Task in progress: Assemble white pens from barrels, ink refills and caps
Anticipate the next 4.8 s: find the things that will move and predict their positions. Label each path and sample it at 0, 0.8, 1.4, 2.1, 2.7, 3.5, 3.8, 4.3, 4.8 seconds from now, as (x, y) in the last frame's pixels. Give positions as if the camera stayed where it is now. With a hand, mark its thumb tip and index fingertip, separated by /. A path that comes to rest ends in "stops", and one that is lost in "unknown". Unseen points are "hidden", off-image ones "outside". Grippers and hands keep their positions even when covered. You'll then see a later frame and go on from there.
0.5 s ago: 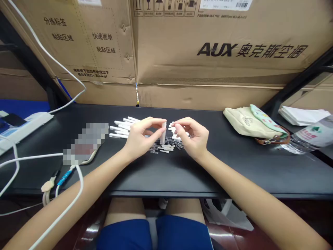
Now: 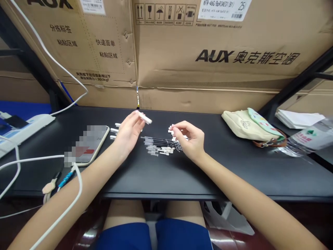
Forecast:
white pen barrel: (145, 117) (162, 139) (161, 137) (155, 130) (149, 126) (158, 143) (158, 148) (156, 140) (156, 141)
black ink refill: hidden hidden hidden hidden hidden (175, 126) (169, 133) (162, 118) (164, 118)
left hand: (140, 114)/(139, 114) (167, 133)/(165, 126) (166, 131)/(166, 125) (157, 123)/(155, 117) (150, 119)/(147, 114) (170, 137)/(167, 135) (171, 141)/(167, 136) (164, 131)/(161, 124) (165, 131)/(162, 125)
right hand: (175, 129)/(172, 131) (174, 129)/(172, 131) (176, 128)/(173, 129) (173, 127)/(172, 126) (160, 134)/(159, 137) (182, 114)/(181, 120) (169, 129)/(168, 133) (178, 148)/(180, 147) (183, 148)/(179, 148)

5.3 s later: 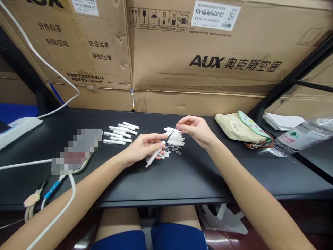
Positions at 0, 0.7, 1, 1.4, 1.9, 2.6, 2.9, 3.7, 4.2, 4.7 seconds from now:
white pen barrel: (155, 154) (154, 154) (152, 150) (151, 149) (152, 149) (150, 149) (150, 149) (153, 146) stops
black ink refill: (171, 135) (170, 135) (165, 131) (164, 128) (165, 129) (165, 132) (165, 133) hidden hidden hidden
white tapered pen cap: hidden hidden hidden hidden (178, 118) (177, 122) (176, 123) (168, 138) (169, 136) (167, 138)
left hand: (168, 145)/(169, 138) (168, 146)/(168, 139) (165, 141)/(163, 136) (164, 138)/(162, 135) (164, 139)/(162, 135) (165, 141)/(161, 138) (164, 142)/(161, 138) (164, 145)/(162, 144) stops
right hand: (176, 127)/(179, 125) (174, 131)/(174, 127) (180, 119)/(180, 121) (172, 131)/(172, 131) (180, 120)/(180, 119) (178, 120)/(179, 121) (177, 121)/(178, 122) (168, 130)/(176, 145) (168, 138)/(166, 137) (167, 135)/(173, 143)

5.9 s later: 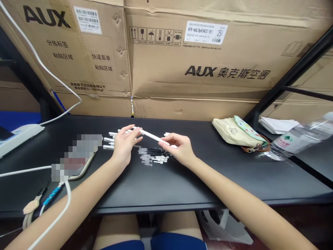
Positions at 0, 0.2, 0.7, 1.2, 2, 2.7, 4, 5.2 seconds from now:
white pen barrel: (145, 133) (143, 134) (142, 134) (143, 134) (143, 134) (143, 135) (136, 128) (148, 123)
white tapered pen cap: (161, 141) (159, 144) (159, 143) (159, 144) (158, 145) (155, 145) (149, 127) (161, 125)
left hand: (141, 128)/(136, 126) (138, 128)/(137, 127) (137, 128)/(133, 128) (137, 128)/(134, 128) (137, 128)/(134, 128) (138, 127)/(134, 126) (123, 119)/(128, 126) (157, 156)/(151, 156)
right hand: (159, 144)/(161, 143) (158, 148)/(157, 145) (159, 148)/(155, 144) (158, 149)/(155, 145) (158, 149)/(155, 146) (157, 149)/(157, 143) (154, 130)/(156, 128) (169, 149)/(169, 147)

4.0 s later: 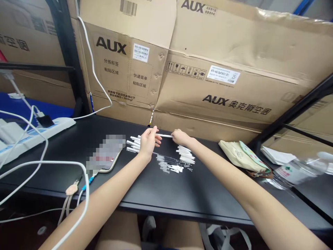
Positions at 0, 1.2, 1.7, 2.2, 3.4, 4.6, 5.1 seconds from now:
white pen barrel: (159, 135) (170, 133) stops
clear pen click button: hidden hidden (175, 169) (181, 160) (187, 160) (194, 149) (195, 149)
small white pen plunger: hidden hidden (180, 169) (187, 157) (190, 158) (197, 148) (198, 147)
white pen barrel: hidden (144, 148) (144, 148) (144, 148) (144, 148) hidden (150, 152)
left hand: (157, 126)/(159, 132) (182, 162)/(176, 162) (176, 172)/(173, 173) (184, 161)/(180, 164) (192, 161)/(183, 159) (158, 148)/(158, 149) (152, 153)/(147, 154)
right hand: (171, 140)/(172, 139) (190, 158)/(189, 157) (184, 172)/(183, 174) (190, 160)/(188, 162) (192, 159)/(189, 159) (198, 149)/(196, 147) (198, 149)/(196, 147)

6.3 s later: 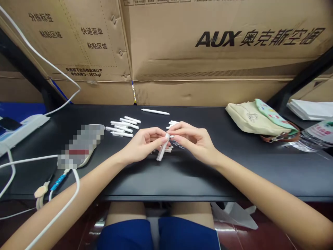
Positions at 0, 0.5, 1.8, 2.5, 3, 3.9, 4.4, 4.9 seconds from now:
white pen barrel: (163, 148) (163, 146) (150, 132) (138, 130) (139, 129) (138, 130) (145, 144) (148, 147)
black ink refill: hidden hidden hidden hidden (152, 130) (151, 115) stops
black ink refill: hidden hidden hidden hidden hidden (158, 129) (177, 121) (174, 126)
left hand: (171, 140)/(170, 142) (169, 139)/(170, 131) (152, 121)/(151, 117) (145, 118)/(145, 113) (145, 118)/(145, 113) (145, 118)/(147, 111) (162, 137)/(162, 138) (164, 140)/(165, 142)
right hand: (176, 139)/(167, 137) (180, 127)/(173, 126) (173, 130)/(171, 130) (162, 141)/(163, 143) (163, 144)/(165, 146) (168, 129)/(168, 132) (191, 108)/(191, 112) (183, 117)/(184, 121)

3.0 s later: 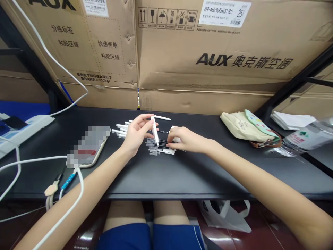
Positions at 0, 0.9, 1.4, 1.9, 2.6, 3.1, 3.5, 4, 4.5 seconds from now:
white pen barrel: (155, 131) (153, 131) (158, 144) (159, 147) (160, 143) (161, 147) (163, 152) (163, 153) (160, 148)
black ink refill: (163, 132) (162, 119) stops
black ink refill: hidden (164, 132) (182, 126) (180, 130) (170, 125) (173, 129) (177, 135) (177, 136) (172, 129)
left hand: (156, 122)/(154, 117) (156, 122)/(156, 116) (170, 139)/(170, 140) (172, 141)/(172, 144) (170, 136)/(165, 135) (172, 140)/(170, 135) (176, 143)/(175, 140) (176, 145)/(176, 142) (171, 139)/(171, 134)
right hand: (168, 146)/(170, 148) (174, 133)/(174, 135) (195, 115)/(194, 119) (189, 122)/(189, 126) (188, 150)/(188, 152) (189, 149)/(188, 152) (185, 131)/(184, 129) (182, 132)/(182, 130) (185, 122)/(186, 123)

